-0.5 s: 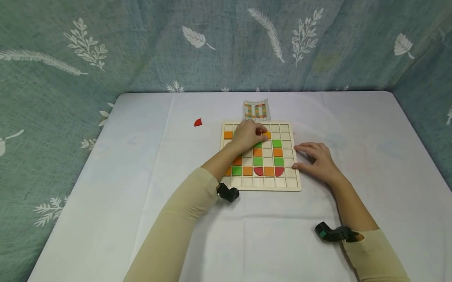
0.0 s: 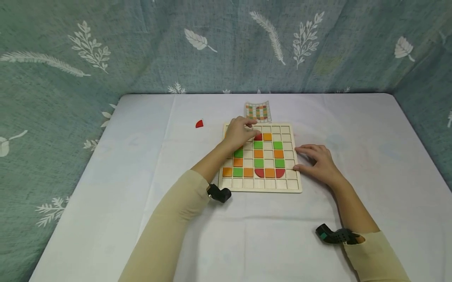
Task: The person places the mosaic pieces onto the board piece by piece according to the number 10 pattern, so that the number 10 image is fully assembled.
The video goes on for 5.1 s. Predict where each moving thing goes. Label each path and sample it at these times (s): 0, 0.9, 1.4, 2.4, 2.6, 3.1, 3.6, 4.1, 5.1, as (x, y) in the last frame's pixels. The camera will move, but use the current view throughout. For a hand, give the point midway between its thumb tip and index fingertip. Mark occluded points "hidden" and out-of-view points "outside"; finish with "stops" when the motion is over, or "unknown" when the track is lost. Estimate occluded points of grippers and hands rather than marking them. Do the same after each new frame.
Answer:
red quarter-circle mosaic piece: (200, 124) (200, 124) (200, 124) (203, 125) (205, 126) (215, 124) (230, 125) (249, 125) (274, 136)
left hand: (250, 127) (199, 121) (194, 123) (192, 127) (193, 127) (203, 125) (218, 125) (238, 126) (263, 135)

